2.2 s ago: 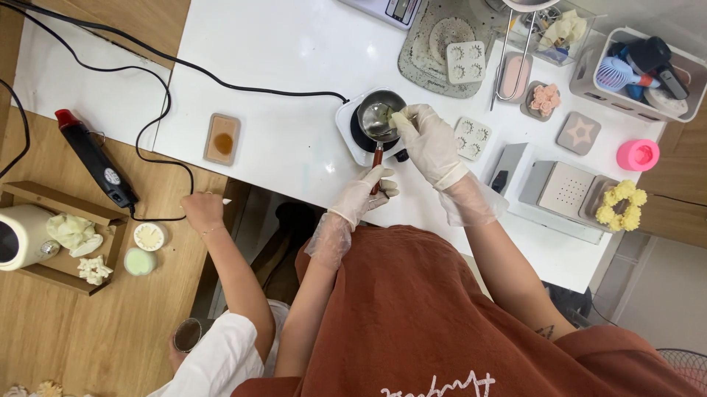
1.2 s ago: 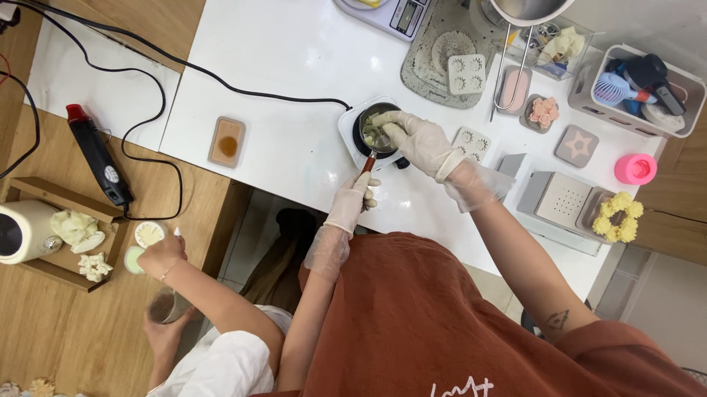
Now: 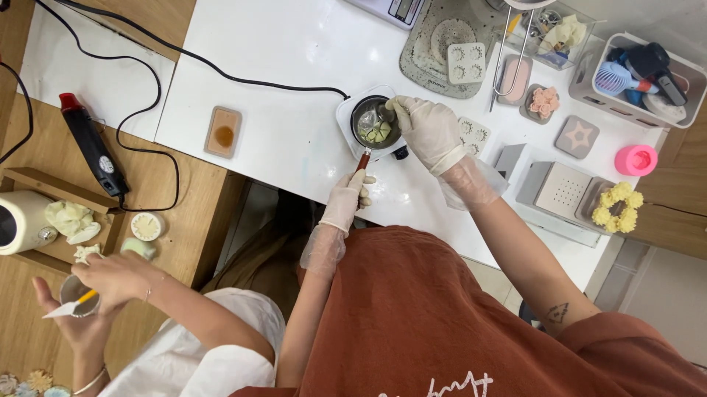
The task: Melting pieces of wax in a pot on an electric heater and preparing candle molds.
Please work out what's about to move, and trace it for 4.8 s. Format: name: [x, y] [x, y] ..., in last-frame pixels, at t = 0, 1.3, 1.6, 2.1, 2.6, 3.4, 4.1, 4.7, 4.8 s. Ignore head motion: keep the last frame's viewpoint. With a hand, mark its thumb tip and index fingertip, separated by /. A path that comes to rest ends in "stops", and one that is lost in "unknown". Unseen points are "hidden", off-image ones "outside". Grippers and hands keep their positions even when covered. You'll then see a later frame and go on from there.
metal spoon with wire handle: [384, 112] [387, 120] [383, 119] [375, 116] [366, 114] [376, 112] [378, 119] [374, 126] [373, 127]
right hand: [393, 109]/[391, 108] [400, 98]/[396, 105] [395, 98]/[393, 105] [389, 93]/[386, 101] [388, 93]/[382, 104] [383, 94]/[382, 100] [388, 100]/[386, 106] [385, 105]/[382, 111] [385, 105]/[381, 112]

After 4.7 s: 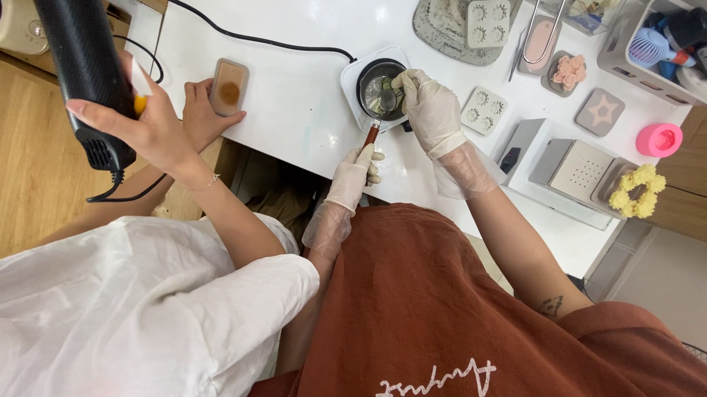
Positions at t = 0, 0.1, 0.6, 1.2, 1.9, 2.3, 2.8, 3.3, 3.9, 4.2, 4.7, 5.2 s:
right hand: [404, 77]/[399, 83] [404, 77]/[398, 85] [403, 76]/[398, 82] [396, 79]/[391, 88] [396, 88]/[389, 92] [397, 84]/[390, 93] [407, 76]/[397, 87] [409, 76]/[399, 86] [403, 81]/[394, 86] [404, 79]/[395, 86] [398, 100]/[399, 92] [400, 101]/[400, 92]

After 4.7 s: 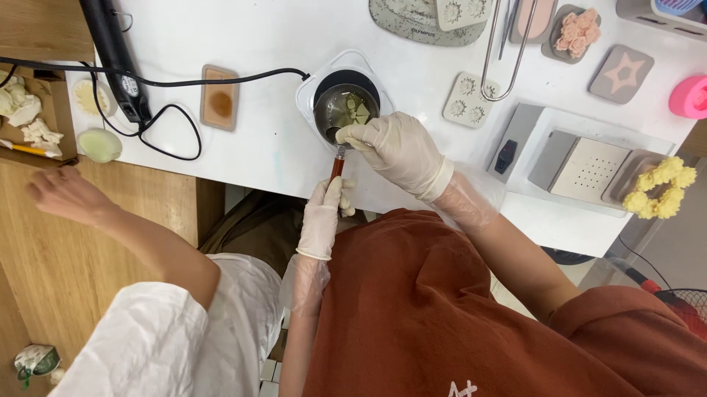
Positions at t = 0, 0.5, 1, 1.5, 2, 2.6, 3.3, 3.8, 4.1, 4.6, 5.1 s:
small steel pot with wooden handle: [345, 116] [345, 117] [346, 119] [344, 123] [350, 124] [328, 116] stops
metal spoon with wire handle: [335, 133] [333, 136] [341, 145] [376, 145] [447, 195] [470, 211] [452, 246] [506, 303] [491, 348] [451, 316] [383, 262]
left hand: [337, 181]/[351, 185] [336, 181]/[349, 185] [336, 183]/[349, 187] [336, 184]/[349, 188] [344, 192]/[353, 189] [321, 200]/[317, 189] [346, 282]/[351, 266] [521, 303]/[520, 280] [507, 318]/[508, 300] [472, 328]/[468, 318] [390, 294]/[393, 284]
right hand: [350, 140]/[348, 133] [352, 143]/[348, 136] [360, 131]/[353, 131] [422, 128]/[399, 132] [524, 185]/[486, 182] [557, 225]/[514, 212] [512, 254]/[484, 246] [560, 320]/[519, 291] [551, 354]/[513, 316] [470, 328]/[451, 324] [393, 272]/[392, 273]

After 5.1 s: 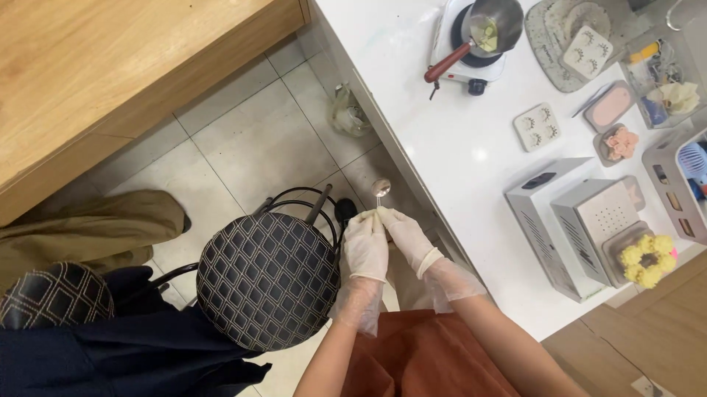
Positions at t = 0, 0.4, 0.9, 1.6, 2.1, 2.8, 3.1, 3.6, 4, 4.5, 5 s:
metal spoon with wire handle: [380, 196] [363, 165] [366, 145] [367, 112] [369, 127] [369, 123] [377, 165] [615, 163] outside hidden hidden
left hand: [374, 216]/[375, 218] [355, 180]/[359, 175] [339, 136]/[337, 116] [346, 138]/[349, 138] [348, 131]/[350, 130] [347, 131]/[349, 113] [341, 134]/[332, 130] [376, 164]/[358, 165] [419, 174]/[382, 183] unknown
right hand: [381, 211]/[372, 218] [362, 168]/[359, 175] [368, 150]/[361, 161] [374, 118]/[372, 120] [378, 134]/[377, 134] [375, 131]/[360, 132] [394, 169]/[369, 180] [648, 191]/[568, 203] outside outside/[666, 107] outside/[704, 8]

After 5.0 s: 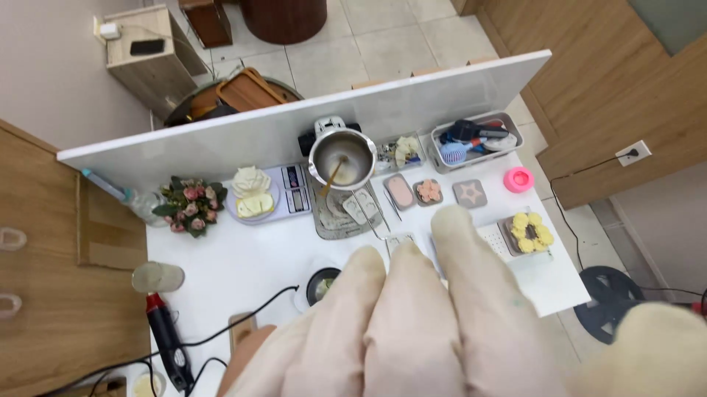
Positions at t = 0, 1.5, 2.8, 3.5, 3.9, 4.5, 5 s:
small steel pot with wooden handle: [324, 287] [338, 278] [343, 281] [336, 286] stops
metal spoon with wire handle: hidden [451, 279] [343, 279] [329, 287] [329, 284] [326, 284] [333, 286]
left hand: [372, 268]/[342, 241] [359, 311]/[374, 313] [353, 307]/[378, 323] [349, 313]/[366, 319] [344, 312]/[360, 326] stops
right hand: [423, 268]/[404, 275] [460, 299]/[434, 305] [352, 279]/[355, 274] [335, 273]/[327, 266] [343, 278]/[337, 275] [338, 279]/[334, 276] [338, 281]/[335, 278]

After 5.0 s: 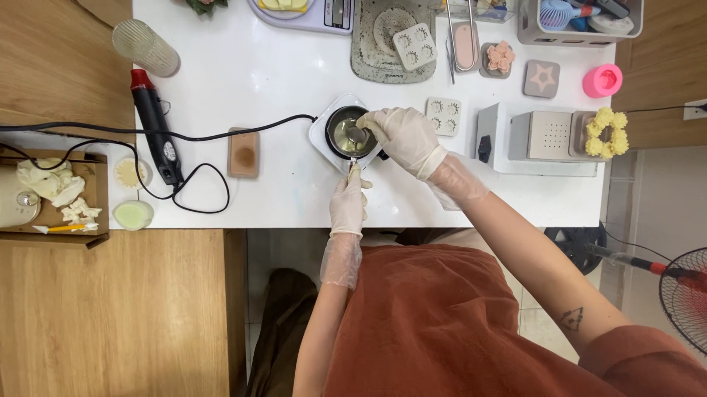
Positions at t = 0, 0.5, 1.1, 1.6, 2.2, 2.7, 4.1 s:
white four-cavity flower mold: [443, 116] [443, 116] [443, 116] [439, 108] [437, 134] [472, 142] [507, 151]
left hand: [356, 166]/[367, 186] [353, 166]/[365, 184] [348, 164]/[360, 179] [320, 173]/[305, 171] [290, 108]/[284, 98] [406, 139]/[403, 123] [481, 155]/[477, 144]
right hand: [368, 125]/[365, 121] [371, 111]/[366, 106] [429, 131]/[456, 125] [416, 123]/[460, 99] [440, 137]/[443, 137] [477, 165]/[470, 140] [513, 178]/[501, 171]

